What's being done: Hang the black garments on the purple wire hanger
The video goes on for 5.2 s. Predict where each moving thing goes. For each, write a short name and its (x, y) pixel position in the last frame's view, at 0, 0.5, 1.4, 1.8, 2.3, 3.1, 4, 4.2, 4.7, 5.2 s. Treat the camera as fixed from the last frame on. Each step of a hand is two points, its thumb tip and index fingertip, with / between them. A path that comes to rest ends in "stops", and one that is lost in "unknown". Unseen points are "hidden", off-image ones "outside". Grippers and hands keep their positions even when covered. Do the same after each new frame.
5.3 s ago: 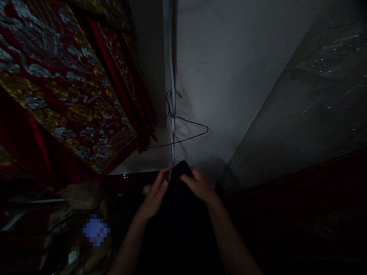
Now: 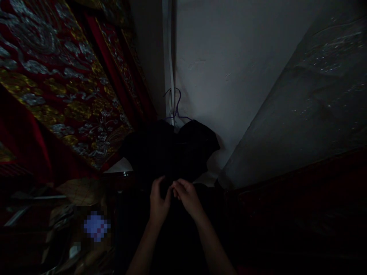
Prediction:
black garment: (171, 164) (169, 165) (163, 178) (170, 215) (175, 213) (183, 195) (176, 183) (182, 180) (191, 179) (189, 172)
purple wire hanger: (178, 118) (178, 118) (178, 118) (178, 118) (178, 118) (178, 118) (184, 127) (180, 125) (176, 119) (174, 117)
left hand: (167, 187)/(164, 182) (176, 182)/(176, 185) unknown
right hand: (173, 182)/(172, 190) (176, 130)/(174, 138) (172, 174)/(171, 181) (169, 184)/(174, 170) (180, 176)/(174, 170) (191, 148)/(189, 149) (193, 150)/(192, 154) (217, 145)/(222, 133) unknown

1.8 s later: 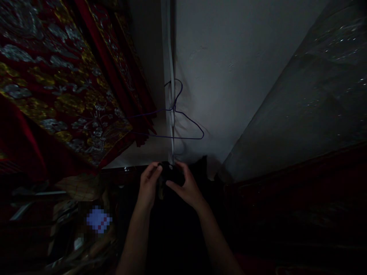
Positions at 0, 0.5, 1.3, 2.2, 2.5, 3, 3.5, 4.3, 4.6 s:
black garment: (171, 210) (176, 208) (183, 190) (176, 178) (183, 176) (191, 174) (189, 167) (190, 206) (164, 200)
purple wire hanger: (172, 120) (172, 120) (172, 120) (184, 121) (180, 119) (176, 113) (174, 111) (161, 136) (144, 163)
left hand: (161, 167)/(161, 166) (169, 163)/(167, 164) (173, 175)/(173, 168) (152, 133)/(154, 131) (151, 126)/(156, 127) (153, 125)/(155, 124) (144, 126)/(144, 123) (160, 132)/(168, 129) (145, 173)/(154, 167)
right hand: (170, 179)/(174, 165) (180, 171)/(174, 165) (192, 143)/(190, 144) (193, 144)/(192, 149) (219, 139)/(223, 126) unknown

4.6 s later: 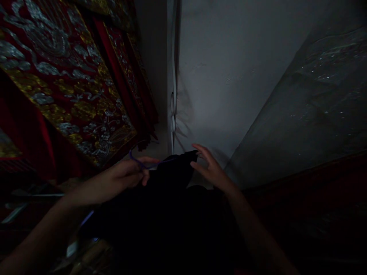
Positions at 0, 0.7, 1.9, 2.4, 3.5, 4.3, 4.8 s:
black garment: (163, 202) (176, 159) (173, 166) (169, 163) (169, 174) (178, 216) (175, 185)
purple wire hanger: (146, 167) (174, 113) (173, 120) stops
left hand: (147, 175)/(155, 171) (168, 160)/(173, 145) (173, 193)/(167, 180) (178, 190)/(174, 182) (136, 165)/(137, 168) (171, 189)/(171, 196) (144, 181)/(143, 185)
right hand: (192, 163)/(190, 147) (219, 127)/(216, 130) (175, 188)/(176, 193) (180, 142)/(179, 148) (179, 170)/(180, 178) (182, 176)/(177, 178) (188, 146)/(189, 150)

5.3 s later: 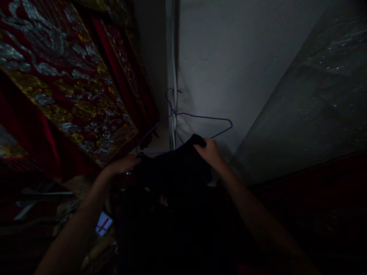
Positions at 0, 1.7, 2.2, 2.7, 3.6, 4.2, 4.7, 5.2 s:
black garment: (181, 180) (191, 160) (172, 202) (172, 171) (171, 159) (174, 157) (175, 168) (167, 164)
purple wire hanger: (177, 125) (167, 110) (156, 155) (195, 123) (175, 114) (182, 109) (181, 116) (181, 116)
left hand: (140, 160)/(135, 165) (153, 124)/(149, 125) (174, 144)/(178, 148) (147, 140)/(159, 141) (157, 164)/(153, 158) (160, 164)/(155, 158) (162, 183)/(164, 183) (163, 185)/(164, 185)
right hand: (194, 144)/(195, 148) (237, 108)/(216, 110) (178, 166)/(181, 141) (215, 149)/(223, 131) (204, 141)/(207, 118) (207, 137)/(213, 116) (199, 168)/(196, 162) (172, 183)/(171, 189)

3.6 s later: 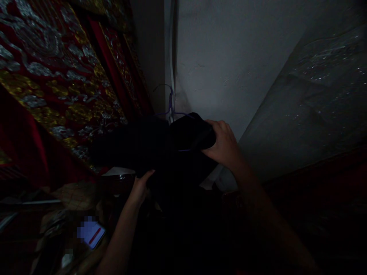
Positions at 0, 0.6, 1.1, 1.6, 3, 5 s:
black garment: (169, 164) (172, 161) (173, 173) (165, 169) (176, 177) (170, 214)
purple wire hanger: (173, 118) (180, 114) (179, 121) stops
left hand: (155, 169)/(150, 163) (157, 169)/(152, 163) (159, 189)/(161, 189) (160, 191)/(162, 192) (169, 153)/(169, 142) unknown
right hand: (202, 145)/(204, 123) (205, 142)/(210, 121) (197, 173)/(194, 166) (170, 189)/(169, 196) (178, 145)/(174, 155) (169, 187)/(170, 176)

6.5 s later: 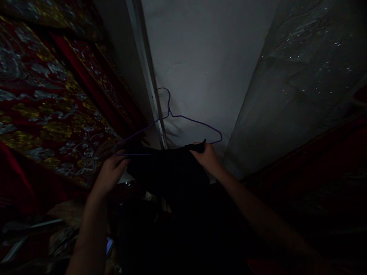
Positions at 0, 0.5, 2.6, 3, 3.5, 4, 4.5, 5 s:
black garment: (175, 183) (173, 183) (191, 178) (157, 213) (165, 168) (177, 173) (171, 170) (167, 170)
purple wire hanger: (170, 127) (167, 129) (159, 118) (139, 182) (146, 121) (161, 127) stops
left hand: (131, 159)/(133, 162) (128, 150)/(128, 148) (131, 132)/(149, 132) (143, 185)/(145, 192) (124, 147)/(119, 136) (169, 173)/(168, 164) (169, 188)/(158, 177) (171, 194)/(172, 194)
right hand: (189, 149)/(190, 150) (187, 151)/(191, 152) (204, 175)/(205, 173) (184, 171)/(180, 161) (198, 113)/(192, 115) (218, 135)/(211, 133) (188, 177)/(189, 179) (169, 188)/(172, 198)

